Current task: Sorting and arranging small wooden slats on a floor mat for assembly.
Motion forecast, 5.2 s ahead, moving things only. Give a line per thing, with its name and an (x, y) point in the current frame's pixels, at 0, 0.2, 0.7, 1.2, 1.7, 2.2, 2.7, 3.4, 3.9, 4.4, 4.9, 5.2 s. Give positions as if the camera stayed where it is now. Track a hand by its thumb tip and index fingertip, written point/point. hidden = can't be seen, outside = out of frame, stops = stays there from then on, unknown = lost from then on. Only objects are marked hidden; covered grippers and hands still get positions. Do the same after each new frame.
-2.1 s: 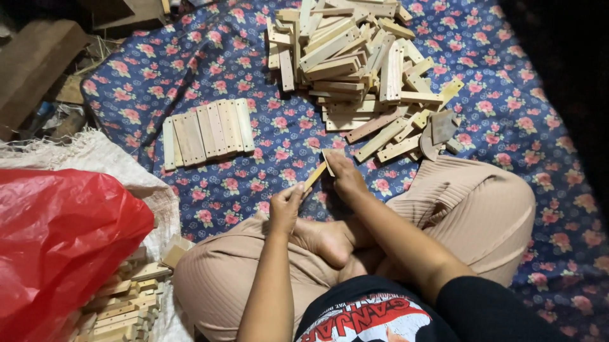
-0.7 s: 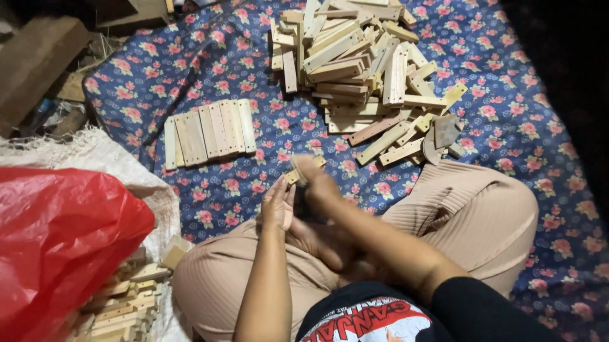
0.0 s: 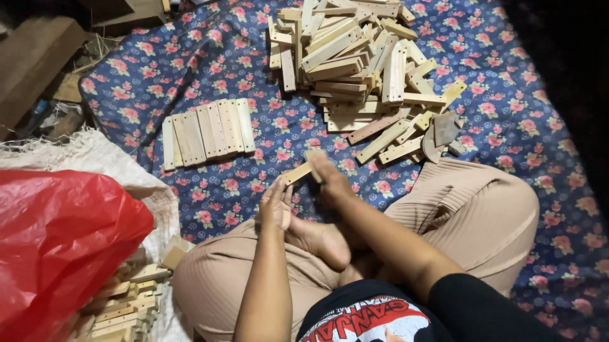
brown sandpaper piece: (314, 164) (295, 174) (286, 180) (289, 177) (289, 179) (307, 169) (315, 162) (315, 165) (314, 168) (318, 163) (321, 161) (290, 183)
left hand: (279, 183)/(279, 177) (281, 183)/(281, 178) (280, 185)/(282, 181) (281, 182)/(281, 177) (281, 183)/(281, 178) (283, 183)/(283, 179) (281, 182)/(281, 179) (288, 185)/(282, 185) (295, 192)/(291, 189) (302, 194)/(298, 189) (304, 193)/(300, 187) (297, 197)/(296, 194)
right hand: (311, 172)/(306, 161) (302, 184)/(293, 170) (299, 201)/(282, 179) (295, 196)/(287, 174) (298, 207)/(286, 178) (313, 166)/(307, 161) (322, 182)/(316, 158) (322, 177)/(313, 158) (314, 162)/(306, 169) (320, 185)/(321, 161) (326, 158)/(319, 164) (294, 217)/(292, 183)

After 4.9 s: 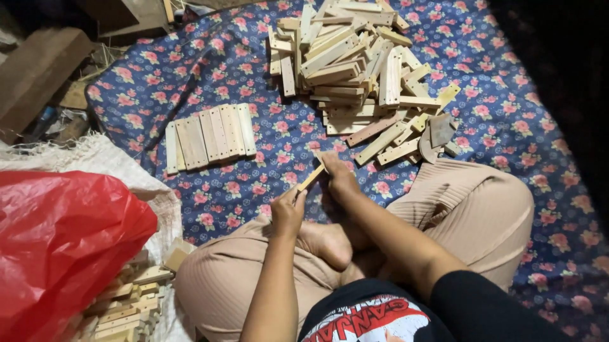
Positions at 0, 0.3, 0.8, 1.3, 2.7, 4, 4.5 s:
pale wooden slat with holes: (311, 178) (313, 175) (313, 178) (310, 187) (296, 180) (229, 129) (231, 122)
brown sandpaper piece: (323, 161) (293, 183) (308, 180) (319, 174) (328, 159) (241, 153) (235, 150)
left hand: (306, 193)/(302, 187) (299, 197)/(299, 194) (306, 196)/(303, 189) (312, 194)/(300, 184) (285, 203)/(278, 196) (232, 154)/(230, 159) (200, 164)/(191, 178)
right hand: (328, 158)/(321, 165) (296, 217)/(294, 183) (308, 208)/(310, 177) (313, 201)/(313, 174) (336, 162)/(325, 158) (229, 143)/(234, 133) (225, 149)/(229, 134)

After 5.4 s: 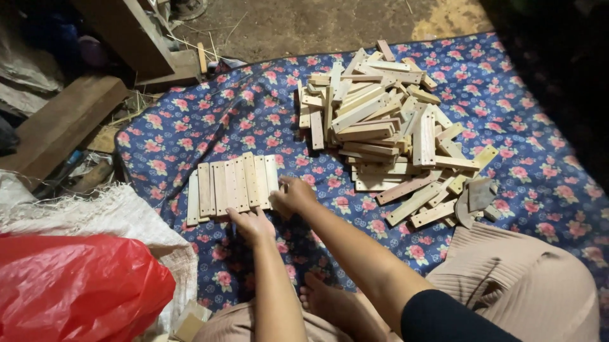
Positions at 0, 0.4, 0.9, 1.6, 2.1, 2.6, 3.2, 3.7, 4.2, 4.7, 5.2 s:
brown sandpaper piece: (283, 205) (283, 211) (321, 207) (379, 207) (353, 229) (318, 239) (332, 233) (336, 226) (342, 220) (345, 219) (338, 218)
pale yellowish wooden slat with holes: (414, 203) (414, 203) (414, 203) (372, 194) (326, 231) (325, 229) (328, 226) (333, 226) (332, 233) (330, 231) (326, 232)
left hand: (221, 200)/(230, 209) (217, 205)/(230, 214) (299, 200)/(279, 200) (359, 207)/(353, 202) (325, 253)/(314, 241) (316, 250)/(309, 238) (325, 249)/(312, 234) (329, 250)/(316, 237) (328, 253)/(317, 240) (327, 251)/(315, 239) (325, 252)/(312, 238)
right hand: (274, 195)/(280, 181) (272, 202)/(279, 184) (320, 202)/(325, 192) (385, 205)/(392, 201) (354, 242)/(342, 213) (329, 252)/(316, 233) (332, 251)/(326, 228) (346, 236)/(331, 220) (347, 234)/(335, 215) (343, 235)/(343, 212) (342, 212)/(331, 219)

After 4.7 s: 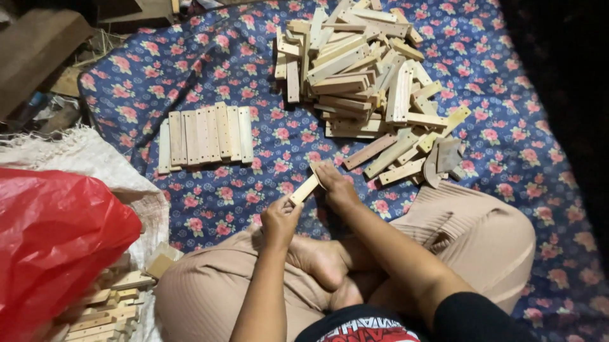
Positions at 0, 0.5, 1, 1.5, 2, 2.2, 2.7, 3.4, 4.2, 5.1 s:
brown sandpaper piece: (319, 175) (314, 175) (309, 177) (296, 193) (294, 198) (325, 172) (327, 176) (300, 186) (327, 176) (321, 176)
right hand: (317, 190)/(317, 168) (318, 170)/(307, 176) (311, 173)/(299, 177) (296, 193)/(288, 201) (289, 239)/(289, 200) (319, 188)/(323, 168) (326, 174)/(319, 182) (305, 185)/(299, 192) (330, 172)/(318, 176) (325, 169)/(317, 182)

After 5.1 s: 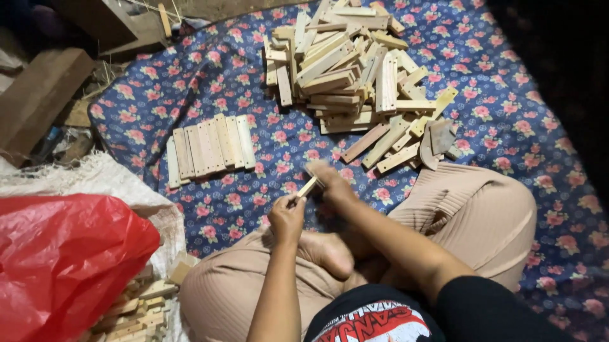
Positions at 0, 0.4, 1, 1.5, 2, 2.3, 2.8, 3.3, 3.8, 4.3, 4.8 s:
brown sandpaper piece: (315, 173) (320, 170) (300, 192) (298, 193) (325, 174) (303, 187) (323, 181) (329, 181) (314, 182) (301, 190) (304, 192)
right hand: (317, 166)/(312, 179) (321, 184)/(313, 168) (302, 192)/(297, 189) (313, 220)/(300, 193) (338, 190)/(322, 173) (322, 206)/(303, 187) (328, 178)/(317, 184) (331, 179)/(323, 179) (323, 196)/(310, 180) (310, 192)/(298, 195) (319, 217)/(300, 193)

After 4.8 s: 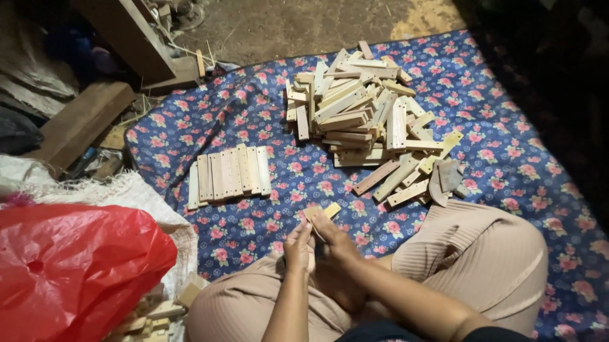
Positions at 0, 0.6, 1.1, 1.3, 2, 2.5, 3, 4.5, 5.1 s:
brown sandpaper piece: (314, 219) (330, 210) (300, 221) (327, 199) (302, 197) (245, 213) (252, 202) (274, 203) (271, 204)
pale yellowish wooden slat with holes: (324, 216) (321, 218) (314, 212) (316, 213) (284, 209) (212, 186) (203, 182) (200, 183) (198, 181)
left hand: (309, 225)/(305, 219) (307, 227)/(303, 221) (303, 236)/(305, 227) (313, 229)/(308, 220) (280, 227)/(278, 223) (211, 203)/(207, 205) (199, 196)/(199, 197) (188, 199)/(182, 204) (203, 196)/(196, 202)
right hand: (328, 244)/(310, 219) (334, 212)/(329, 210) (313, 237)/(297, 221) (332, 197)/(323, 197) (308, 200)/(299, 188) (237, 213)/(240, 203) (246, 201)/(248, 184) (261, 191)/(272, 169) (259, 195)/(272, 168)

